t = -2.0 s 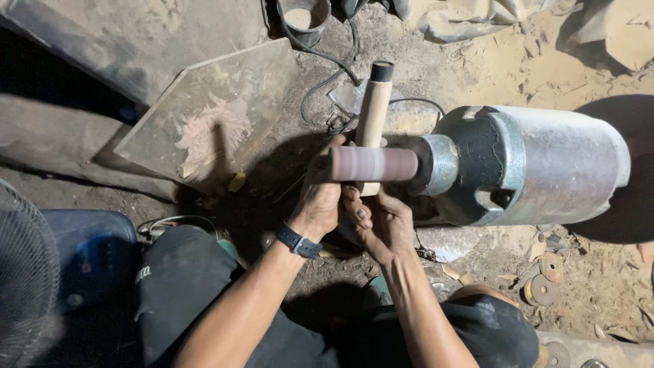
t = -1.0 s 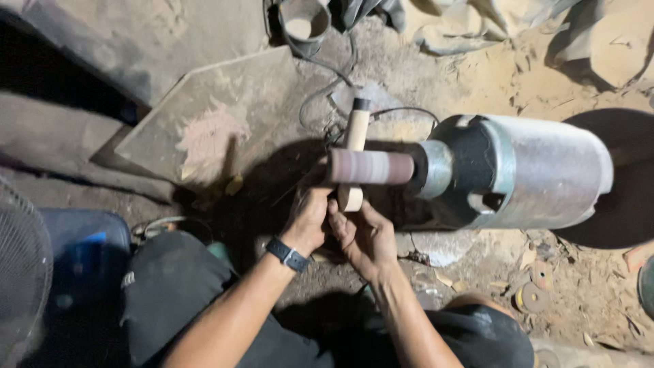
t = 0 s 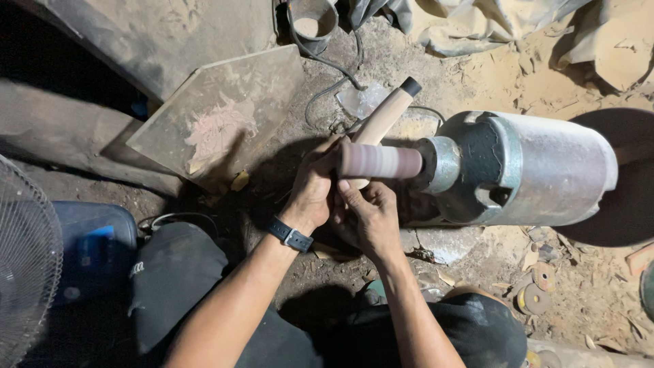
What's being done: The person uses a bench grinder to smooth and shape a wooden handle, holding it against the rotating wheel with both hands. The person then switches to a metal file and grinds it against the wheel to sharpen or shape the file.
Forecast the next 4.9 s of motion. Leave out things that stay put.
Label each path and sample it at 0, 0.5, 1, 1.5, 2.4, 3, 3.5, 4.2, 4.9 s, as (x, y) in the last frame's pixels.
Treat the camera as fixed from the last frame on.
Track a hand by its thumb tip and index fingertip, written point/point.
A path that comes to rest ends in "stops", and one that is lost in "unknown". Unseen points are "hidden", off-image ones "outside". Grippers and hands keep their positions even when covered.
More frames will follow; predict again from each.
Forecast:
curved wooden handle with dark ferrule: (374, 131) (373, 135) (374, 140) (376, 134) (367, 144) (370, 138) (375, 135) (343, 168) (372, 125)
left hand: (339, 143)/(349, 148) (339, 153)/(348, 153) (335, 155)/(348, 162) (338, 154)/(347, 142) (335, 177)/(348, 172) (336, 151)/(341, 155) (337, 150)/(346, 143) (328, 180)/(337, 170) (342, 142)/(352, 142)
right hand: (344, 185)/(340, 197) (347, 191)/(344, 204) (344, 197)/(340, 205) (344, 186)/(340, 199) (344, 206)/(341, 209) (346, 188)/(343, 204) (348, 187)/(344, 203) (346, 217)/(339, 219) (344, 182)/(347, 196)

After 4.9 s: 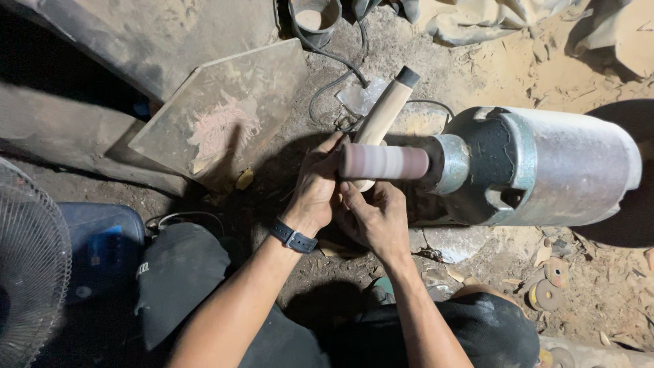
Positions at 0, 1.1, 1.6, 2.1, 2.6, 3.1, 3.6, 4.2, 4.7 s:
curved wooden handle with dark ferrule: (375, 127) (375, 125) (364, 138) (351, 140) (365, 132) (338, 178) (342, 174) (366, 140) (370, 174)
left hand: (345, 145)/(354, 145) (342, 141)/(354, 147) (332, 156)/(345, 158) (331, 153)/(348, 164) (356, 146)/(373, 153) (312, 167)/(334, 160) (319, 158)/(325, 142) (344, 148)/(362, 147) (357, 172)/(371, 187)
right hand: (347, 186)/(350, 199) (348, 187)/(352, 189) (339, 200)/(345, 196) (371, 191)/(344, 198) (384, 184)/(362, 188) (354, 217)/(346, 207) (362, 205)/(341, 205) (386, 181)/(355, 191) (390, 205)/(362, 211)

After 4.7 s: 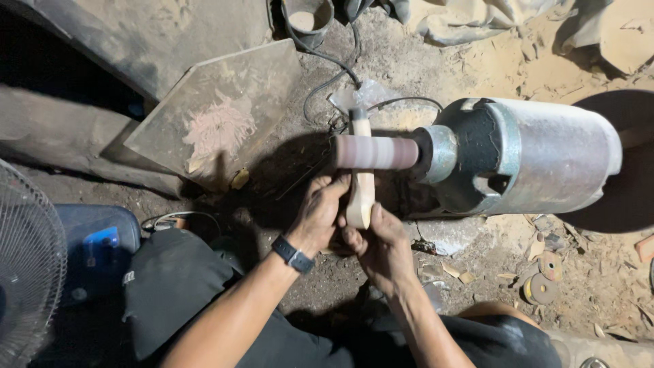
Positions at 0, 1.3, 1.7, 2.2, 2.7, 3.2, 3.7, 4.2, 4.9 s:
curved wooden handle with dark ferrule: (362, 174) (317, 184) (338, 225) (356, 231) (364, 222) (366, 205) (366, 212) (363, 225) (378, 218)
left hand: (349, 172)/(364, 186) (273, 167)/(281, 161) (321, 236)/(339, 222) (343, 222)/(359, 218) (348, 188)/(358, 178) (350, 174)/(345, 191) (350, 174)/(345, 194) (353, 193)/(362, 185) (351, 174)/(355, 182)
right hand: (381, 204)/(355, 211) (360, 212)/(355, 192) (358, 214)/(353, 199) (373, 213)/(358, 195) (381, 196)/(355, 202) (379, 175)/(353, 191) (381, 183)/(353, 197) (382, 205)/(355, 205) (387, 201)/(368, 192)

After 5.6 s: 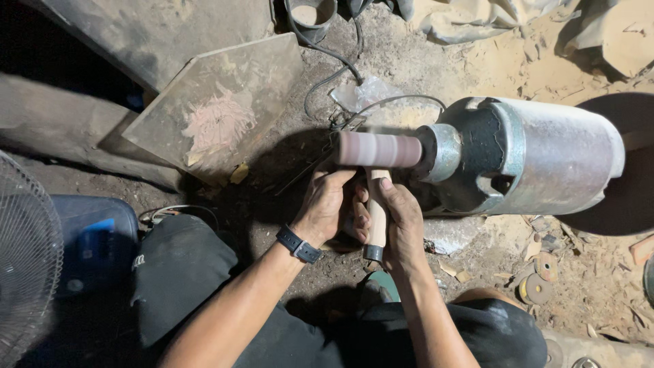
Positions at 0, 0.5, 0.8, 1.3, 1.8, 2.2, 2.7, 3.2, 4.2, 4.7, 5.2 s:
left hand: (349, 171)/(361, 171) (352, 171)/(361, 173) (352, 176)/(362, 174) (352, 202)/(363, 175) (351, 190)/(359, 170) (351, 187)/(361, 180) (352, 173)/(361, 171) (353, 164)/(363, 145) (349, 185)/(351, 168) (349, 193)/(352, 173) (350, 169)/(358, 169)
right hand: (387, 179)/(365, 193) (389, 193)/(373, 191) (387, 198)/(370, 187) (389, 210)/(375, 183) (391, 195)/(378, 196) (393, 192)/(379, 196) (391, 180)/(369, 205) (393, 174)/(372, 194) (382, 206)/(369, 191) (381, 203)/(375, 188) (387, 188)/(377, 198)

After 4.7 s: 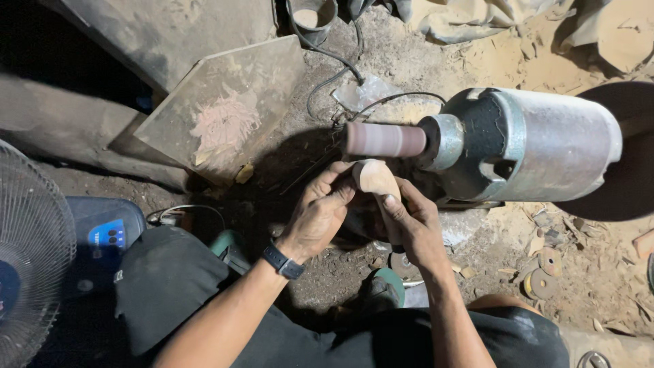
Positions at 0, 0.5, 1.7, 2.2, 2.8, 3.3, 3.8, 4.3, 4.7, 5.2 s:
curved wooden handle with dark ferrule: (386, 199) (389, 196) (391, 202) (359, 213) (368, 204) (372, 192) (360, 200) (347, 199) (345, 202) (346, 195)
left hand: (353, 188)/(356, 168) (353, 165)/(361, 164) (353, 169)/(358, 160) (357, 168)/(364, 163) (355, 160)/(366, 167) (348, 154)/(352, 149) (343, 160)/(353, 154) (348, 164)/(359, 175) (346, 168)/(359, 161) (339, 156)/(345, 160)
right hand: (385, 197)/(378, 183) (390, 182)/(381, 193) (384, 204)/(377, 190) (367, 203)/(352, 187) (382, 180)/(354, 182) (384, 160)/(355, 178) (371, 175)/(346, 176) (359, 197)/(350, 177) (364, 192)/(349, 183) (363, 169)/(344, 170)

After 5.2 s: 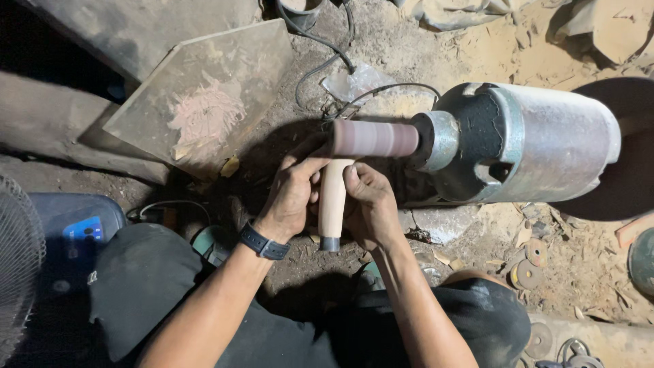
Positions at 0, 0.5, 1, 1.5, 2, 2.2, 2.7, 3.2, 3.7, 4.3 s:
curved wooden handle with dark ferrule: (332, 194) (322, 195) (330, 196) (334, 200) (345, 190) (337, 195) (334, 193) (347, 206) (333, 194) (332, 197)
left hand: (326, 153)/(332, 158) (327, 161)/(345, 150) (333, 175)/(350, 164) (332, 157)/(342, 163) (330, 148)/(333, 145) (330, 153)/(335, 145) (337, 162)/(354, 165) (345, 176)/(363, 162) (343, 173)/(360, 164) (334, 163)/(345, 153)
right hand: (350, 168)/(331, 169) (339, 181)/(332, 172) (347, 199)/(335, 187) (350, 179)/(335, 169) (357, 162)/(337, 172) (349, 170)/(333, 169) (341, 195)/(339, 182) (345, 206)/(348, 182) (338, 195)/(339, 182) (343, 182)/(334, 174)

